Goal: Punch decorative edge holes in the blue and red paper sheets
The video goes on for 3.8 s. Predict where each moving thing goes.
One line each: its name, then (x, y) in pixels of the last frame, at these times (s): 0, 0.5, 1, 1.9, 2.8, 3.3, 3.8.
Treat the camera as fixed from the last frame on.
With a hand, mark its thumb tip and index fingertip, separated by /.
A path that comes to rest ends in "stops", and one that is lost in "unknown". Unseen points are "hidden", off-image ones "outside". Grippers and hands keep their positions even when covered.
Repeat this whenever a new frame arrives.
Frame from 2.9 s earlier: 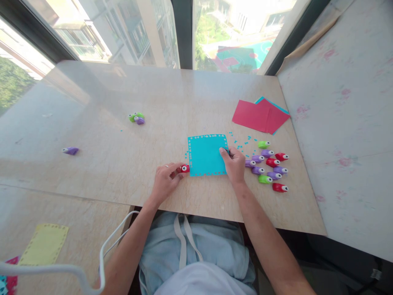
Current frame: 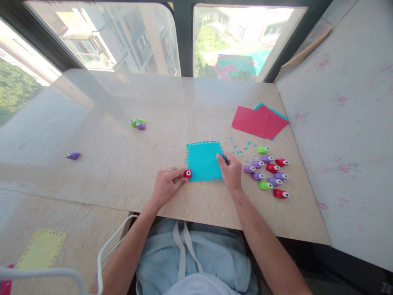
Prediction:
left hand: (187, 178)/(190, 171) (190, 178)/(189, 169) (195, 168)/(181, 174) (194, 168)/(180, 175) (196, 172)/(187, 180) (194, 162)/(182, 176) (188, 181)/(191, 177)

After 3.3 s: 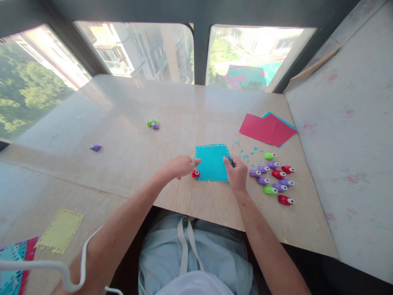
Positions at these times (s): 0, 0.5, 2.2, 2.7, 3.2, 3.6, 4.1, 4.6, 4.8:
red craft punch: (196, 174) (195, 176) hidden (251, 160) stops
purple craft punch: (155, 126) (155, 126) (155, 126) (155, 126) (155, 126) (155, 126) (161, 130) (166, 132) (167, 132)
left hand: (202, 162)/(190, 174) (195, 180)/(198, 176) (251, 161)/(252, 162) (235, 148)/(237, 148) (155, 135)/(150, 125) (157, 132)/(152, 125) (162, 132)/(160, 130) (167, 136)/(164, 130) (168, 136)/(169, 126)

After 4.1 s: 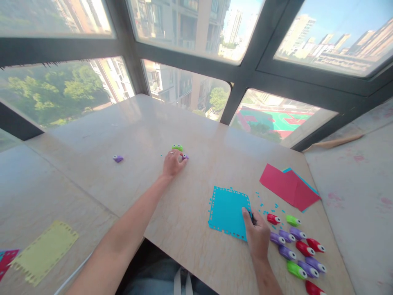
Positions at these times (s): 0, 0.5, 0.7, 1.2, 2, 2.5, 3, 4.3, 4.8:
blue paper sheet with punched edges: (230, 212) (229, 212) (229, 212) (230, 212) (231, 211) (234, 205) stops
purple craft punch: (185, 157) (189, 160) (190, 161) (194, 176) (199, 201) (207, 208) (212, 210) stops
small black tool: (253, 219) (253, 218) (253, 218) (253, 218) (255, 218) (258, 212) stops
left hand: (185, 159)/(183, 156) (188, 164)/(187, 157) (190, 164)/(193, 155) (199, 178)/(196, 174) (199, 204)/(203, 198) (203, 208)/(210, 207) (209, 210)/(214, 207) (210, 213)/(215, 209) (211, 213)/(216, 210)
right hand: (244, 208)/(243, 213) (245, 209)/(243, 212) (246, 209)/(244, 212) (246, 209)/(244, 213) (249, 209)/(247, 216) (251, 204)/(252, 216) (253, 204)/(253, 216) (254, 205)/(257, 219) (252, 204)/(252, 215)

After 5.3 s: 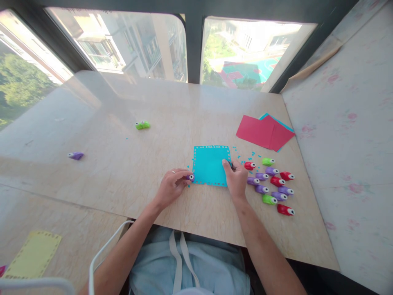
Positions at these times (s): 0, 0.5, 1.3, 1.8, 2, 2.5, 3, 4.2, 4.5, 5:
left hand: (190, 180)/(194, 176) (190, 180)/(194, 177) (193, 181)/(197, 177) (198, 173)/(183, 178) (200, 175)/(184, 179) (198, 173)/(182, 177) (196, 174)/(184, 178) (197, 179)/(185, 179) stops

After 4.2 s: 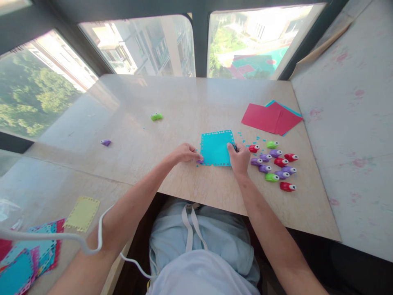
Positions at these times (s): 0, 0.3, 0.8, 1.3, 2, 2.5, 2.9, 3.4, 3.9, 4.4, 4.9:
purple craft punch: (200, 161) (199, 161) (200, 159) (198, 158) (186, 154) (241, 178) hidden hidden hidden (264, 189) (264, 189)
left hand: (204, 159)/(193, 159) (204, 160)/(194, 159) (204, 157)/(194, 161) (203, 161)/(202, 158) (188, 153)/(189, 152) (248, 183)/(245, 177) (275, 190)/(270, 196) (275, 188)/(271, 195) (268, 203)/(259, 194) (177, 135)/(179, 140) (156, 124)/(149, 113)
right hand: (230, 144)/(230, 151) (230, 144)/(229, 149) (229, 144)/(229, 150) (230, 144)/(231, 152) (229, 143)/(230, 152) (228, 143)/(230, 152) (228, 143)/(233, 153) (230, 142)/(236, 154) (230, 141)/(237, 154) (229, 144)/(233, 155) (227, 145)/(230, 154)

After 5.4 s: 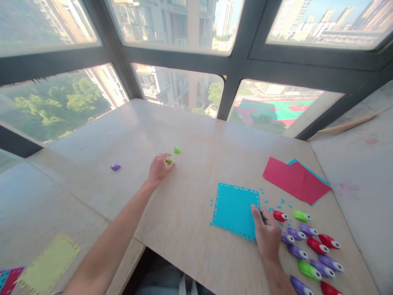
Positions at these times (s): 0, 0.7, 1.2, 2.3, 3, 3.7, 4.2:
blue paper sheet with punched edges: (236, 211) (237, 210) (236, 209) (243, 207) (241, 212) (242, 228) (224, 224)
green craft punch: (169, 161) (181, 175) (201, 186) (203, 196) stops
small black tool: (263, 216) (263, 217) (264, 216) (271, 214) (267, 211) hidden hidden
left hand: (172, 162)/(171, 157) (182, 176)/(183, 174) (203, 188)/(203, 184) (207, 199)/(206, 195) (205, 199)/(204, 191) (237, 265)/(234, 258) (205, 238)/(205, 246)
right hand: (253, 206)/(254, 217) (254, 206)/(258, 221) (255, 206)/(261, 222) (262, 206)/(259, 207) (260, 208)/(258, 211) (256, 216)/(255, 214) (254, 221)/(252, 214)

